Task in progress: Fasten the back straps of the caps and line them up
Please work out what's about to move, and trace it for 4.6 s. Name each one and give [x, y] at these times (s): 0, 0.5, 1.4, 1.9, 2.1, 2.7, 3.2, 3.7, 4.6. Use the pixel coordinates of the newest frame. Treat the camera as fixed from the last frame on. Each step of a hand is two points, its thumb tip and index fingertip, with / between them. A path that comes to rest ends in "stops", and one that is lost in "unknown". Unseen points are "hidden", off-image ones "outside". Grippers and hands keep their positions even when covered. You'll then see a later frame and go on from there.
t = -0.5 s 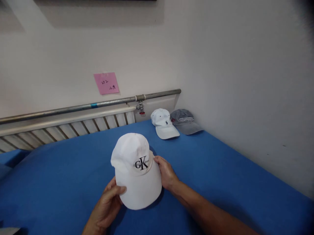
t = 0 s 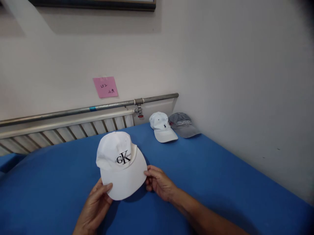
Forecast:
white CK baseball cap: [121, 164] [122, 156] [140, 130] stops
left hand: [113, 180]/[111, 166] [118, 178]/[118, 170] unknown
right hand: [144, 172]/[146, 172] [141, 169]/[141, 167] [148, 137]/[146, 138] [149, 140]/[147, 142] [150, 143]/[148, 144] [130, 176]/[128, 176] [127, 182]/[125, 184] [130, 180]/[127, 177] [135, 188]/[133, 190]

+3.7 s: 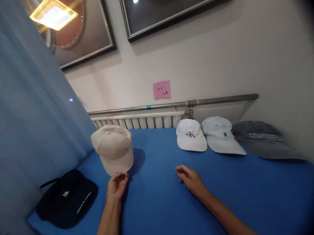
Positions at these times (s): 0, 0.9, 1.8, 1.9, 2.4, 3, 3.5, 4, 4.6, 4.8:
beige baseball cap: [114, 149] [176, 178] [166, 170] [165, 168] [165, 179] [166, 179] stops
left hand: [121, 173]/[117, 174] [168, 175]/[168, 165] [156, 172]/[156, 176] [155, 170]/[157, 174] [155, 177]/[153, 182] [159, 180]/[159, 185] [157, 177]/[157, 176] [160, 177]/[157, 180] [161, 179]/[159, 182] [162, 180]/[160, 184]
right hand: [178, 173]/[174, 170] [185, 180]/[184, 181] [186, 208]/[177, 208] [188, 208]/[177, 206] [177, 185]/[175, 192] [170, 186]/[170, 189] [171, 182]/[172, 185] [169, 180]/[170, 182] [169, 183]/[170, 186] [168, 186]/[169, 187]

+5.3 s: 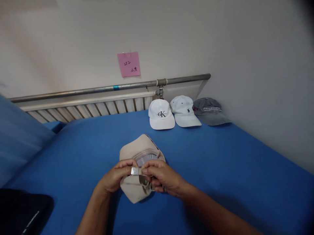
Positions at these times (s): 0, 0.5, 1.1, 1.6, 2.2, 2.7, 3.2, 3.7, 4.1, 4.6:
left hand: [137, 170]/[134, 173] [137, 169]/[134, 173] [135, 171]/[133, 175] [135, 175]/[132, 181] [138, 174]/[134, 180] [127, 166]/[135, 175] [126, 171]/[126, 173] [125, 179]/[129, 167] [131, 188]/[132, 174] [130, 186]/[133, 170]
right hand: [142, 172]/[143, 172] [143, 173]/[142, 169] [147, 179]/[145, 171] [146, 182]/[142, 179] [148, 178]/[146, 177] [166, 163]/[158, 169] [166, 159]/[162, 158] [138, 171]/[135, 174] [140, 174]/[140, 175] [139, 174]/[141, 174]

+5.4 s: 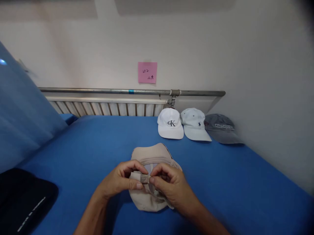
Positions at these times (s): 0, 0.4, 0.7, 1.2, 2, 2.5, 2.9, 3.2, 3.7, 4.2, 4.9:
left hand: [142, 187]/[145, 173] [143, 189]/[147, 175] [144, 187]/[146, 173] [143, 186]/[143, 173] [137, 178]/[142, 175] [140, 186]/[142, 184] [145, 184]/[141, 183] [148, 182]/[143, 183] [146, 181]/[140, 186] [146, 184]/[137, 191] [145, 186]/[144, 178]
right hand: [150, 178]/[153, 179] [151, 179]/[153, 180] [151, 179]/[153, 178] [149, 178]/[153, 178] [148, 181]/[148, 181] [143, 184]/[148, 185] [146, 183]/[146, 180] [146, 187]/[141, 181] [150, 188]/[145, 181] [152, 193]/[149, 187] [160, 183]/[157, 178]

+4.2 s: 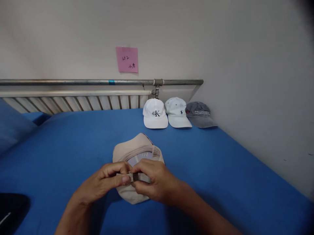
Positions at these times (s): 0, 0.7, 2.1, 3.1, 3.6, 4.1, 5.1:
left hand: [128, 176]/[119, 184] [127, 177]/[127, 170] [126, 167]/[128, 155] [132, 168]/[129, 159] [131, 166]/[128, 160] [130, 168]/[129, 161] [124, 164]/[123, 156]
right hand: [135, 183]/[132, 178] [143, 172]/[140, 168] [137, 165]/[142, 168] [134, 167]/[133, 174] [137, 165]/[138, 169] [134, 166]/[132, 171] [144, 164]/[142, 158]

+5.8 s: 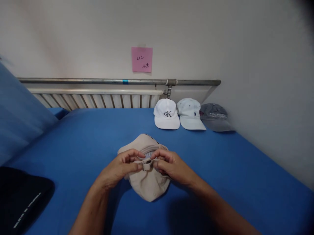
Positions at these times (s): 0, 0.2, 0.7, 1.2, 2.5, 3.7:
beige baseball cap: [146, 168] [146, 167] [147, 167] [146, 168] [149, 170] outside
left hand: [144, 166]/[144, 157] [144, 166]/[142, 160] [140, 161]/[139, 155] [139, 163]/[138, 156] [146, 171]/[144, 167] outside
right hand: [154, 164]/[152, 162] [154, 163]/[153, 164] [153, 161]/[154, 163] [147, 173]/[146, 168] [150, 171]/[155, 172] [196, 224]/outside

